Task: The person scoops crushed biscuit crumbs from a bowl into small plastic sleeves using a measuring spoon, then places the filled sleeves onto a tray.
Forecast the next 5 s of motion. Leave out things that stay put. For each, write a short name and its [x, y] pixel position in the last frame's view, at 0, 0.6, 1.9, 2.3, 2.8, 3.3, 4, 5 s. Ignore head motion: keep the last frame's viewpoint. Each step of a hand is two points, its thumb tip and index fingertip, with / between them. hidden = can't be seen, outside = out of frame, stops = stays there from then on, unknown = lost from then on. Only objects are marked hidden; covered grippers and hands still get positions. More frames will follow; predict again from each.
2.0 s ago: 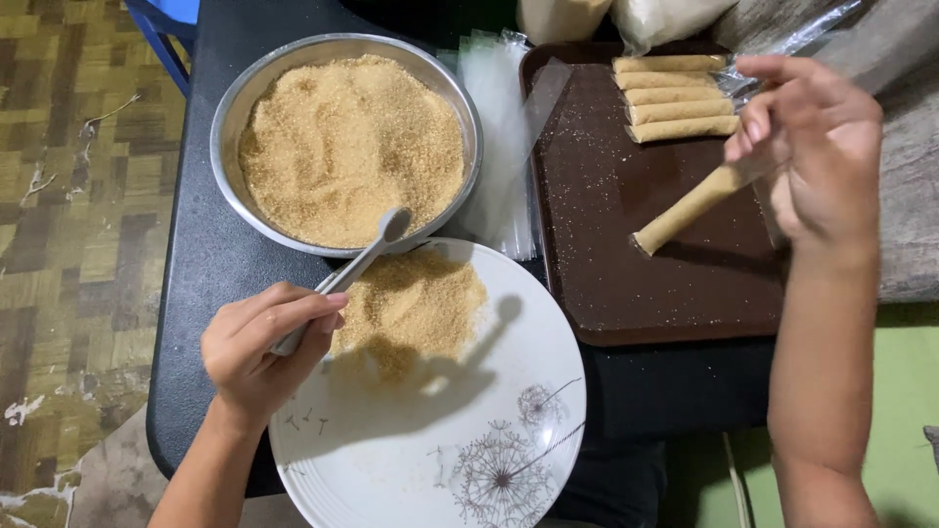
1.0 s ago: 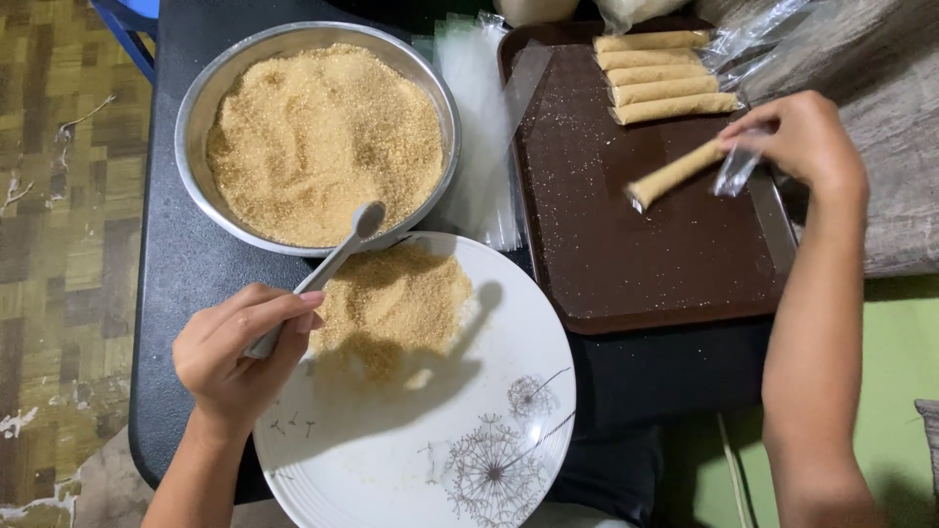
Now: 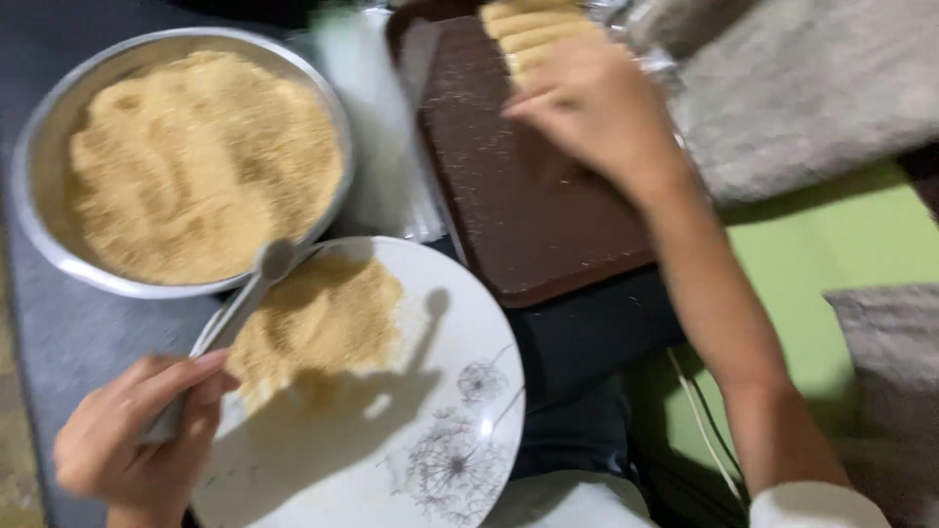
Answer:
gray measuring spoon: [227, 330] [211, 328] [185, 410] [201, 397] [246, 332] [274, 350] [292, 362] [200, 327]
clear plastic sleeve: [406, 88] hidden [574, 244] [584, 307] [455, 306] [447, 322] [445, 341] [474, 335]
left hand: [206, 367]/[221, 357] [196, 361]/[204, 352] [52, 365]/[97, 422] [113, 320]/[166, 352] [222, 253]/[300, 266] [274, 285]/[319, 281] [314, 318]/[331, 329] [158, 275]/[208, 307]
right hand: [505, 113]/[515, 100] [399, 161]/[403, 160] [591, 239]/[603, 268] [573, 314]/[564, 339] [399, 270]/[363, 310] [402, 277]/[370, 326] [395, 322]/[371, 340] [407, 331]/[389, 335]

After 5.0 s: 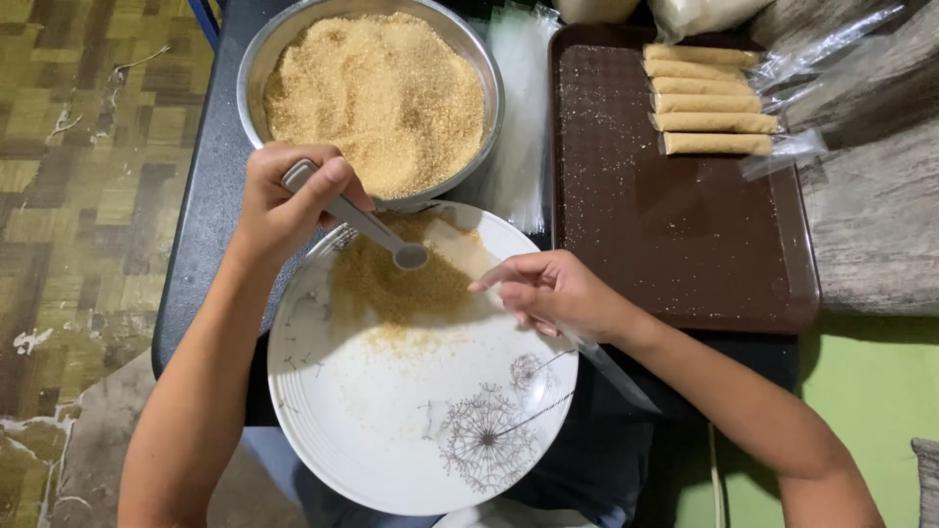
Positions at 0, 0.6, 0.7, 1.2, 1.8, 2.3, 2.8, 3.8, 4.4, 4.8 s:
gray measuring spoon: [357, 217] [305, 113] [304, 99] [282, 72] [303, 49] [323, 84] [316, 124] [282, 119] [304, 168] [321, 192]
clear plastic sleeve: [555, 320] [552, 317] [553, 316] [555, 308] [518, 270] [526, 266] [517, 266] stops
left hand: [351, 163]/[364, 206] [199, 85]/[271, 102] [202, 82]/[266, 94] [227, 74]/[259, 70] [283, 53]/[296, 80] [310, 85]/[328, 76] [303, 103]/[327, 112] [224, 68]/[253, 106] [246, 138]/[285, 171] [276, 186]/[300, 203]
right hand: [504, 289]/[480, 292] [509, 301]/[471, 289] [509, 300]/[473, 291] [509, 302]/[472, 284] [470, 248]/[433, 248] [477, 272]/[446, 239] [482, 252]/[447, 253] [479, 251]/[445, 249] [481, 241]/[440, 249] [484, 239]/[442, 249]

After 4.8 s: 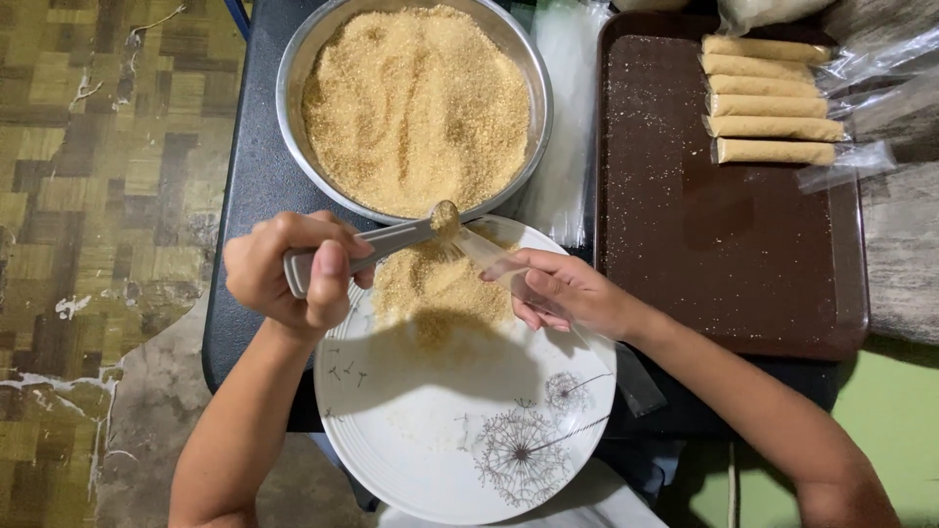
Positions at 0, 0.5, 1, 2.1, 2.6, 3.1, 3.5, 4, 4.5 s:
gray measuring spoon: [376, 245] [384, 263] [395, 286] [324, 156] [330, 127] [348, 165] [333, 159] [350, 209] [375, 256]
clear plastic sleeve: [565, 304] [565, 304] [565, 306] [572, 333] [575, 335] [576, 335] [568, 333] [565, 330] [561, 330]
left hand: [334, 245]/[353, 253] [355, 287]/[375, 284] [366, 334]/[394, 317] [274, 166]/[310, 171] [319, 123]/[336, 118] [319, 137]/[345, 145] [281, 124]/[315, 140] [286, 174]/[326, 200] [331, 257]/[363, 271]
right hand: [530, 272]/[484, 275] [530, 275]/[488, 280] [528, 280]/[485, 279] [538, 319]/[500, 308] [520, 309]/[484, 300] [523, 289]/[488, 306] [516, 285]/[486, 306] [511, 286]/[484, 299] [509, 290]/[487, 299]

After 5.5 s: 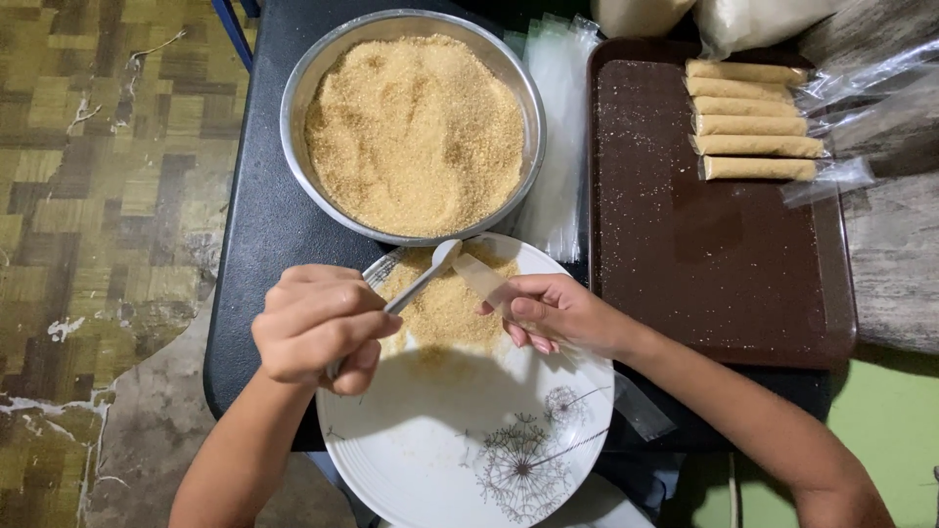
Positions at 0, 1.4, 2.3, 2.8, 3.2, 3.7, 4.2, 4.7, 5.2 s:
gray measuring spoon: [398, 304] [325, 159] [348, 184] [343, 211] [370, 252] [398, 289] [421, 316] [444, 327] [454, 335]
clear plastic sleeve: [563, 340] [582, 349] [575, 351] stops
left hand: [375, 337]/[399, 335] [298, 159]/[319, 165] [306, 153]/[332, 170] [286, 176]/[319, 208] [318, 238]/[351, 260] [361, 297]/[388, 308] [400, 350]/[416, 348] [427, 412]/[426, 369] [448, 394]/[443, 383]
right hand: [510, 301]/[486, 310] [526, 347]/[518, 336] [512, 337]/[486, 319] [530, 297]/[489, 320] [516, 295]/[485, 315] [517, 292]/[492, 316] [517, 291]/[496, 318] [520, 303]/[487, 318] [519, 301]/[488, 319]

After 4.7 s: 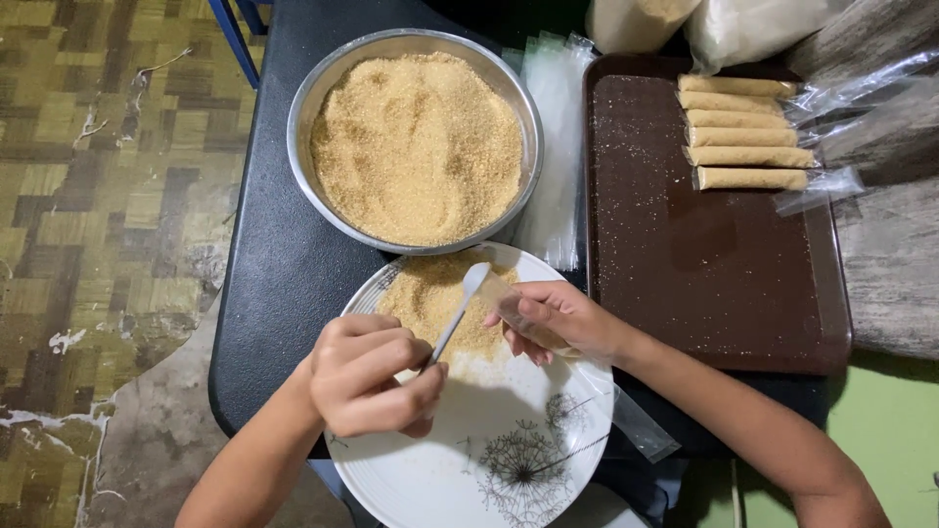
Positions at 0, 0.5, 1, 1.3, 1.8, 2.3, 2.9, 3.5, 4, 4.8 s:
gray measuring spoon: [449, 331] [458, 338] [355, 192] [366, 202] [371, 206] [357, 204] [378, 255] [401, 279] [418, 302] [454, 323]
left hand: [434, 413]/[432, 373] [453, 395]/[448, 386] [334, 191]/[346, 199] [339, 185]/[360, 196] [336, 188]/[357, 191] [312, 183]/[339, 193] [324, 238]/[351, 254] [361, 280]/[385, 291] [392, 331]/[409, 328] [434, 393]/[436, 364]
right hand: [522, 310]/[489, 325] [520, 308]/[490, 326] [548, 313]/[508, 338] [538, 309]/[498, 335] [537, 308]/[498, 332] [531, 301]/[492, 327] [523, 297]/[493, 326] [521, 293]/[493, 320] [522, 291]/[492, 320] [526, 300]/[490, 321]

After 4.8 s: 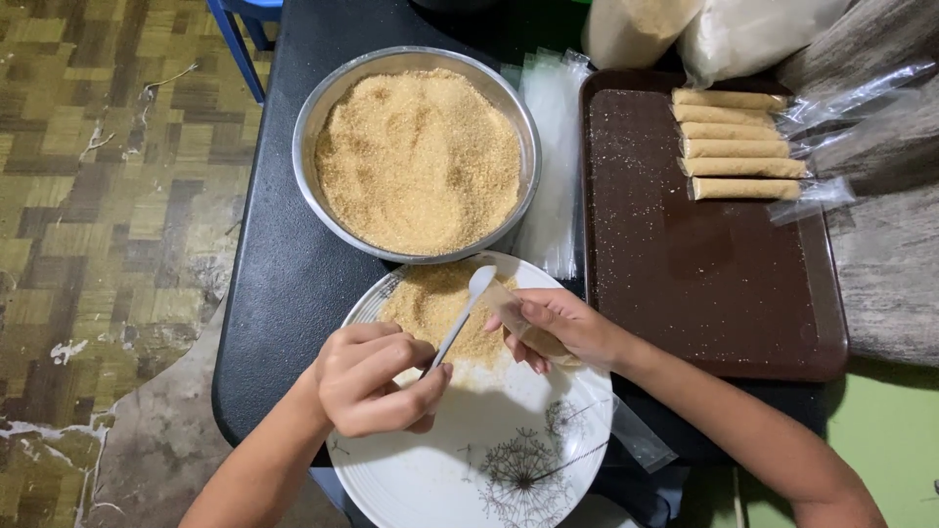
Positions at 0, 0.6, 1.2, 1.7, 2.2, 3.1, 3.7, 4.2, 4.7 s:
gray measuring spoon: [455, 330] [441, 320] [368, 231] [374, 232] [374, 232] [376, 176] [379, 198] [364, 197] [382, 231]
clear plastic sleeve: [568, 362] [570, 363] [583, 370] [589, 375] [593, 373] [578, 370] [575, 361] stops
left hand: [436, 397]/[438, 370] [410, 386]/[419, 360] [376, 233]/[342, 190] unknown
right hand: [525, 308]/[490, 329] [534, 305]/[501, 328] [556, 317]/[514, 334] [554, 317]/[516, 332] [552, 320]/[515, 336] [540, 308]/[509, 331] [535, 302]/[502, 323] [537, 291]/[499, 324] [533, 291]/[499, 322]

